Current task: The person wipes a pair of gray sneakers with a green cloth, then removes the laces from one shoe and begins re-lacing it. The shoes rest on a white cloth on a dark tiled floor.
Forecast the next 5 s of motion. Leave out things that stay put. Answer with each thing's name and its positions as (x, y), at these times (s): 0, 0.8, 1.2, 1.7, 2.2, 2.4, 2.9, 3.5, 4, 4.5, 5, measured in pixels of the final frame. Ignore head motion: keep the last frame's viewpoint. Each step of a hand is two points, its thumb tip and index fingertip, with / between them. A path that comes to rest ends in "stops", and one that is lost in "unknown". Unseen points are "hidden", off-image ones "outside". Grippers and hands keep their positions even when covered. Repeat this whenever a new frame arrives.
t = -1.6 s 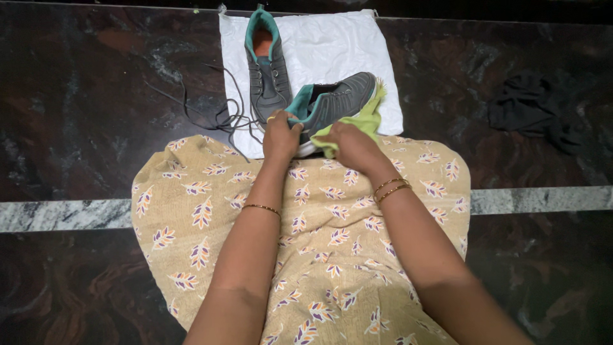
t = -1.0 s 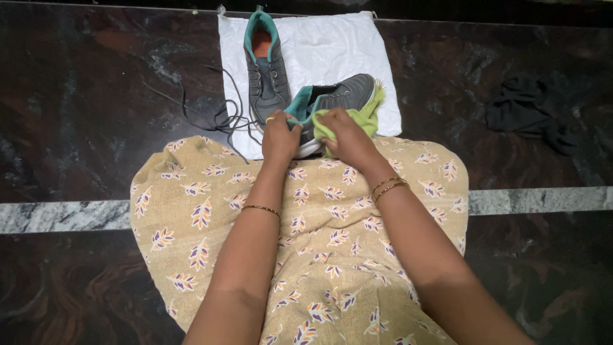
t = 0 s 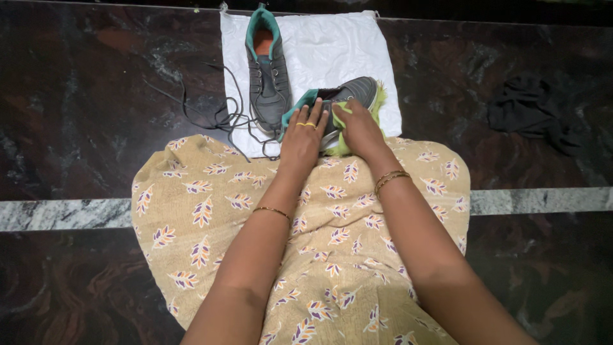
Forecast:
green cloth: (349, 123) (346, 123) (354, 128) (350, 134) (361, 123) (353, 121) (368, 116) (352, 119) (354, 125) (358, 126) (361, 127)
left hand: (316, 130)/(324, 110) (317, 131)/(323, 114) (316, 131)/(323, 114) (315, 131)/(325, 113) (319, 142)/(334, 127) (321, 147)/(335, 135) (323, 149)/(335, 145) (325, 150)/(341, 145) (326, 137)/(335, 135) (327, 133)/(322, 133) (327, 124)/(334, 117)
right hand: (349, 126)/(333, 106) (351, 121)/(338, 107) (362, 119)/(357, 103) (356, 131)/(345, 124) (370, 111)/(375, 90) (358, 117)/(352, 103) (336, 137)/(327, 126) (358, 111)/(352, 105) (361, 115)/(350, 107) (366, 122)/(359, 116) (366, 128)/(361, 112)

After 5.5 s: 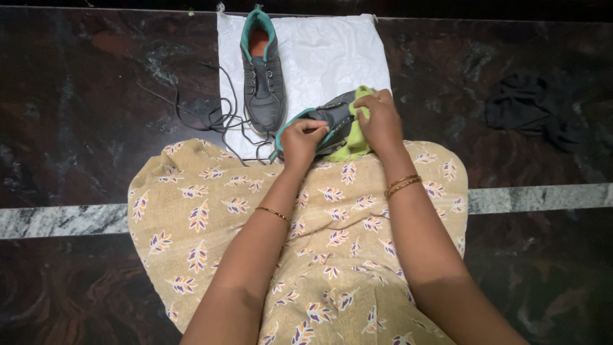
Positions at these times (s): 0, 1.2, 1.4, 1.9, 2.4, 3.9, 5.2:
gray sneaker with teal lining: (330, 120) (330, 126) (328, 127) (330, 122) (329, 124) (318, 76) (323, 82)
green cloth: (357, 129) (347, 129) (342, 126) (363, 134) (360, 135) (378, 123) (406, 116)
left hand: (326, 129)/(322, 123) (326, 136)/(322, 118) (323, 131)/(315, 113) (319, 127)/(311, 113) (318, 132)/(313, 111) (283, 112)/(279, 115) (292, 116)/(289, 113)
right hand: (357, 112)/(358, 105) (350, 128)/(339, 112) (338, 125)/(330, 110) (371, 121)/(363, 106) (369, 124)/(356, 110) (414, 109)/(408, 97) (328, 125)/(328, 105)

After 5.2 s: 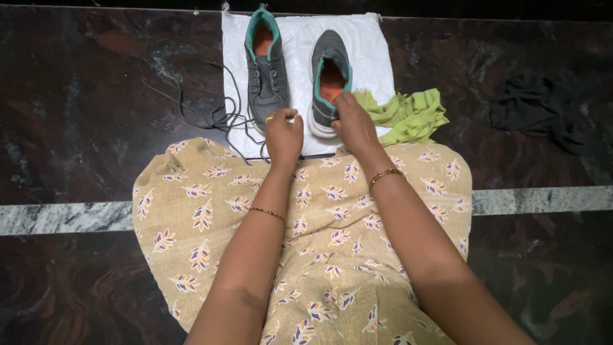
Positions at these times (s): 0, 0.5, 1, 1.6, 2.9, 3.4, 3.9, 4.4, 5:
gray sneaker with teal lining: (330, 82) (341, 65) (348, 62) stops
gray sneaker with teal lining: (266, 71) (266, 71) (266, 71) (266, 71) (266, 71) (276, 76) (282, 77) stops
green cloth: (410, 116) (410, 116) (410, 116) (416, 116) (413, 123) (379, 120) (395, 117) (395, 117) (384, 122)
left hand: (298, 117)/(295, 114) (274, 126)/(254, 109) (253, 127)/(250, 127) (257, 125)/(246, 120) (271, 123)/(263, 116) (283, 136)/(294, 122) (293, 148)/(302, 134) (266, 125)/(234, 110) (307, 145)/(305, 122)
right hand: (333, 126)/(334, 106) (351, 103)/(346, 95) (359, 106)/(358, 85) (389, 131)/(391, 118) (365, 129)/(370, 125) (327, 146)/(322, 125) (348, 133)/(357, 105) (347, 123)/(350, 112) (334, 111)/(334, 114)

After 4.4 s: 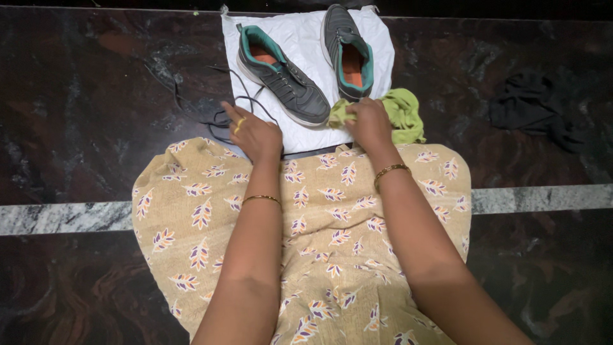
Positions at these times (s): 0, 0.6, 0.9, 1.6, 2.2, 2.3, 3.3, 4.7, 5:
gray sneaker with teal lining: (282, 78) (282, 78) (282, 78) (283, 80) (282, 87) (276, 89) (277, 107) stops
green cloth: (395, 116) (383, 120) (378, 121) (379, 128) (379, 135) (379, 135) (384, 133) (384, 133) (373, 130)
black shoelace: (218, 117) (201, 124) stops
left hand: (266, 125)/(234, 110) (306, 145)/(305, 122) (305, 143)/(310, 122) (280, 128)/(287, 99) (272, 98)/(274, 73) (271, 99)/(268, 96) (281, 112)/(288, 111) (284, 105)/(287, 97) (284, 105)/(287, 99)
right hand: (346, 122)/(350, 112) (333, 110)/(333, 114) (315, 138)/(317, 98) (317, 141)/(318, 102) (317, 138)/(321, 103) (320, 136)/(320, 102) (329, 116)/(318, 99) (326, 113)/(321, 94) (308, 127)/(301, 110)

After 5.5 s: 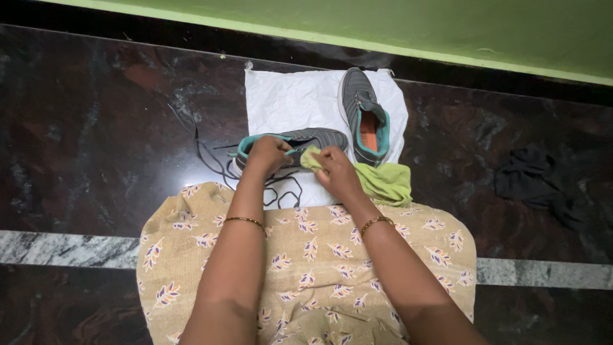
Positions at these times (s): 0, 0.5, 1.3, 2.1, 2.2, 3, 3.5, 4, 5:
gray sneaker with teal lining: (291, 150) (302, 147) (303, 148) (312, 152) stops
green cloth: (378, 181) (373, 180) (366, 183) (377, 181) stops
left hand: (290, 162)/(291, 152) (292, 135)/(296, 134) (284, 137)/(290, 131) (298, 140)/(305, 133) (298, 140)/(306, 134) (289, 142)/(301, 126) (301, 148)/(313, 136) (306, 147)/(316, 134) (311, 155)/(316, 138)
right hand: (319, 173)/(312, 155) (320, 168)/(310, 146) (308, 193)/(295, 181) (335, 159)/(324, 143) (333, 160)/(323, 143) (334, 159)/(331, 152) (335, 166)/(330, 159) (339, 157)/(328, 138) (339, 154)/(331, 135)

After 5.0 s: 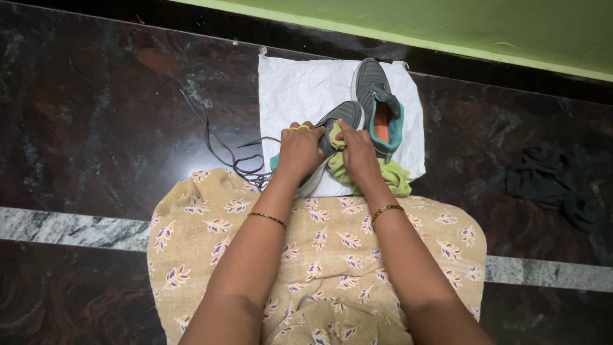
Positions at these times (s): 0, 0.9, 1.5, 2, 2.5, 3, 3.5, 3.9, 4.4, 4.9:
gray sneaker with teal lining: (320, 146) (313, 138) (306, 143) (301, 146) (300, 150) stops
green cloth: (385, 174) (359, 168) (356, 169) (374, 177) (351, 176) (357, 173) (364, 173) (361, 173) (357, 173) (355, 171)
left hand: (318, 148)/(323, 131) (301, 134)/(316, 120) (295, 134)/(311, 128) (297, 137)/(306, 134) (306, 141)/(290, 149) (289, 155)/(268, 126) (279, 147)/(274, 134) stops
right hand: (347, 148)/(339, 128) (357, 145)/(352, 130) (362, 148)/(358, 135) (330, 175)/(327, 165) (357, 160)/(353, 151) (371, 152)/(369, 142) (345, 153)/(331, 139) (353, 161)/(346, 155) (352, 158)/(343, 148) (359, 154)/(352, 139)

